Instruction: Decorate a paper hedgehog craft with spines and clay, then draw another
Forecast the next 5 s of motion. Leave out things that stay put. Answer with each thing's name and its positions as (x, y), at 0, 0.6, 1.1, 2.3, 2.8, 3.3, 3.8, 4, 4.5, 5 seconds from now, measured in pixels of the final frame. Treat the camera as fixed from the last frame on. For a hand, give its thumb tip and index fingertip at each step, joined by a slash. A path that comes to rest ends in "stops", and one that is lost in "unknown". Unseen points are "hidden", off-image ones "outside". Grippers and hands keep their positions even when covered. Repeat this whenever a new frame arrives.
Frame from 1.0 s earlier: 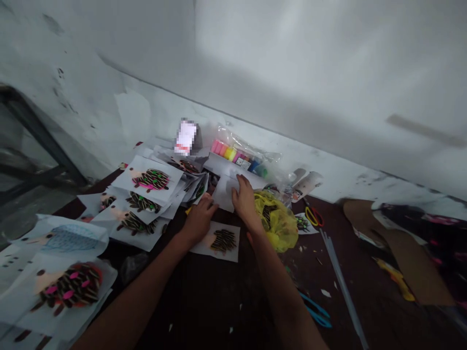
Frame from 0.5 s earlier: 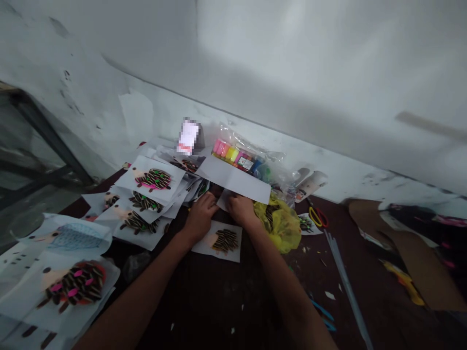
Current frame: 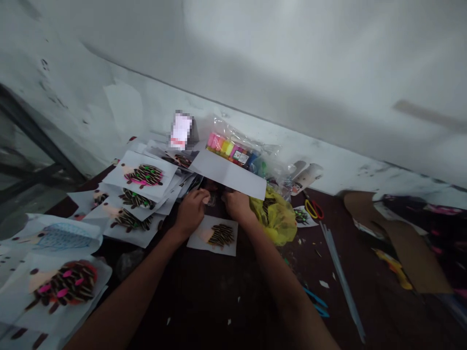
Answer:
long white paper sheet: (228, 174) (228, 175) (232, 172) hidden (231, 183) (228, 187) (231, 172) stops
small white paper sheet: hidden hidden (228, 199) hidden hidden (217, 209) (219, 202) (218, 203) stops
small clear bag of pink clay: hidden hidden hidden hidden hidden hidden (203, 194) (201, 195) (218, 200) (217, 207)
left hand: (200, 202)/(210, 195) (200, 206)/(213, 198) (203, 206)/(213, 202) (206, 204)/(213, 200) (206, 190)/(206, 190) (202, 191)/(202, 188) (202, 187)/(202, 187) (202, 187)/(203, 188) (216, 198)/(214, 192) (215, 199)/(215, 193)
right hand: (226, 198)/(223, 196) (222, 198)/(220, 198) (228, 184)/(224, 180) unknown

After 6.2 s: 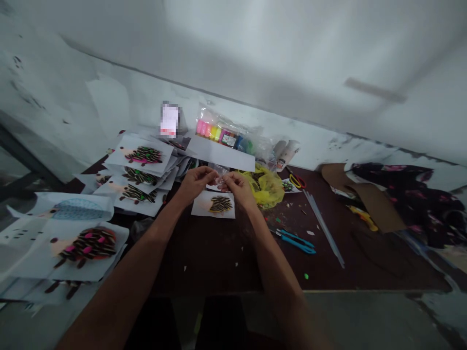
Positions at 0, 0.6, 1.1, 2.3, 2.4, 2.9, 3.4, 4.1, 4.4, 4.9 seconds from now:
right hand: (221, 174)/(222, 182) (224, 182)/(225, 182) (220, 178)/(220, 182) (222, 180)/(224, 181) (221, 181)/(223, 178) (225, 181)/(224, 177) (228, 183)/(225, 185) (221, 182)/(221, 179) stops

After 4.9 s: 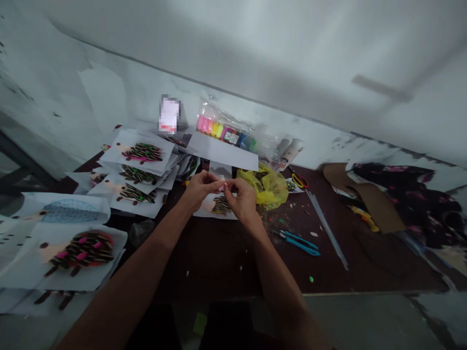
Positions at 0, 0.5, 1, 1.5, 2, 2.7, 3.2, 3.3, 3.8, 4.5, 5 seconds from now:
small clear bag of pink clay: (223, 182) (219, 180) (219, 180) (217, 180) (215, 181) (215, 179) stops
left hand: (226, 182)/(218, 181) (224, 182)/(218, 178) (225, 185)/(220, 179) (223, 187)/(218, 181) (219, 178)/(216, 173) (218, 176)/(213, 171) (216, 173)/(211, 169) stops
right hand: (225, 184)/(222, 187) (223, 184)/(219, 186) (224, 184)/(223, 188) (223, 189)/(220, 193) (235, 183)/(232, 186) (228, 186)/(228, 188) (232, 186)/(227, 186) (232, 186)/(226, 189) (229, 192)/(226, 191) (223, 196)/(220, 196) (223, 197)/(219, 198)

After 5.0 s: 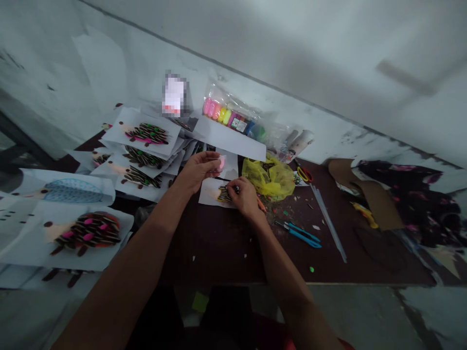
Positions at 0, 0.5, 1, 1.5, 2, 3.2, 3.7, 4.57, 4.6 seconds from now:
small clear bag of pink clay: (221, 163) (221, 163) (221, 169) (226, 176) stops
left hand: (222, 161)/(218, 157) (224, 161)/(219, 158) (226, 165)/(220, 161) (229, 173)/(224, 167) (228, 174)/(225, 169) stops

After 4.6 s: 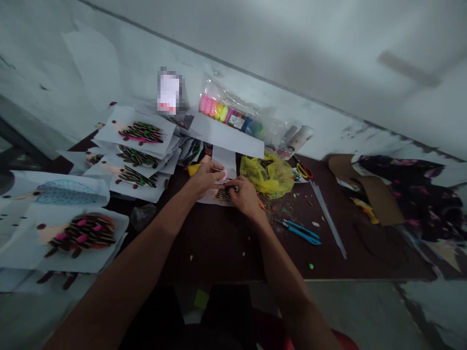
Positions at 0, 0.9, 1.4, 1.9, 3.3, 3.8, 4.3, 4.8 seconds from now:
small clear bag of pink clay: (223, 177) (223, 177) (223, 177) (224, 177) (215, 170) (217, 170) (218, 172) (223, 176)
left hand: (224, 174)/(224, 169) (225, 174)/(223, 169) (225, 175)/(224, 170) (225, 175)/(224, 169) (220, 168)/(217, 162) (220, 169)/(219, 163) (222, 170)/(221, 164) (226, 175)/(225, 168)

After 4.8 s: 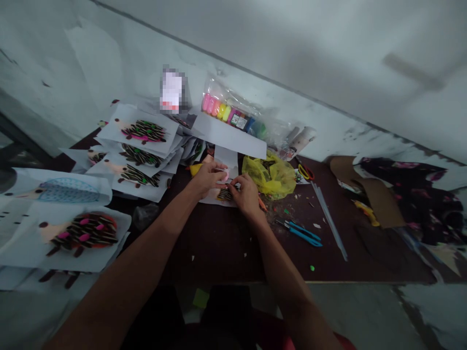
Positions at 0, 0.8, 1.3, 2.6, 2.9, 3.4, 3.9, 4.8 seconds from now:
right hand: (229, 184)/(229, 186) (235, 185)/(227, 183) (227, 185)/(225, 185) (230, 182)/(227, 185) (229, 183)/(225, 185) (227, 183)/(225, 186) (234, 174)/(228, 176) (236, 174)/(234, 181)

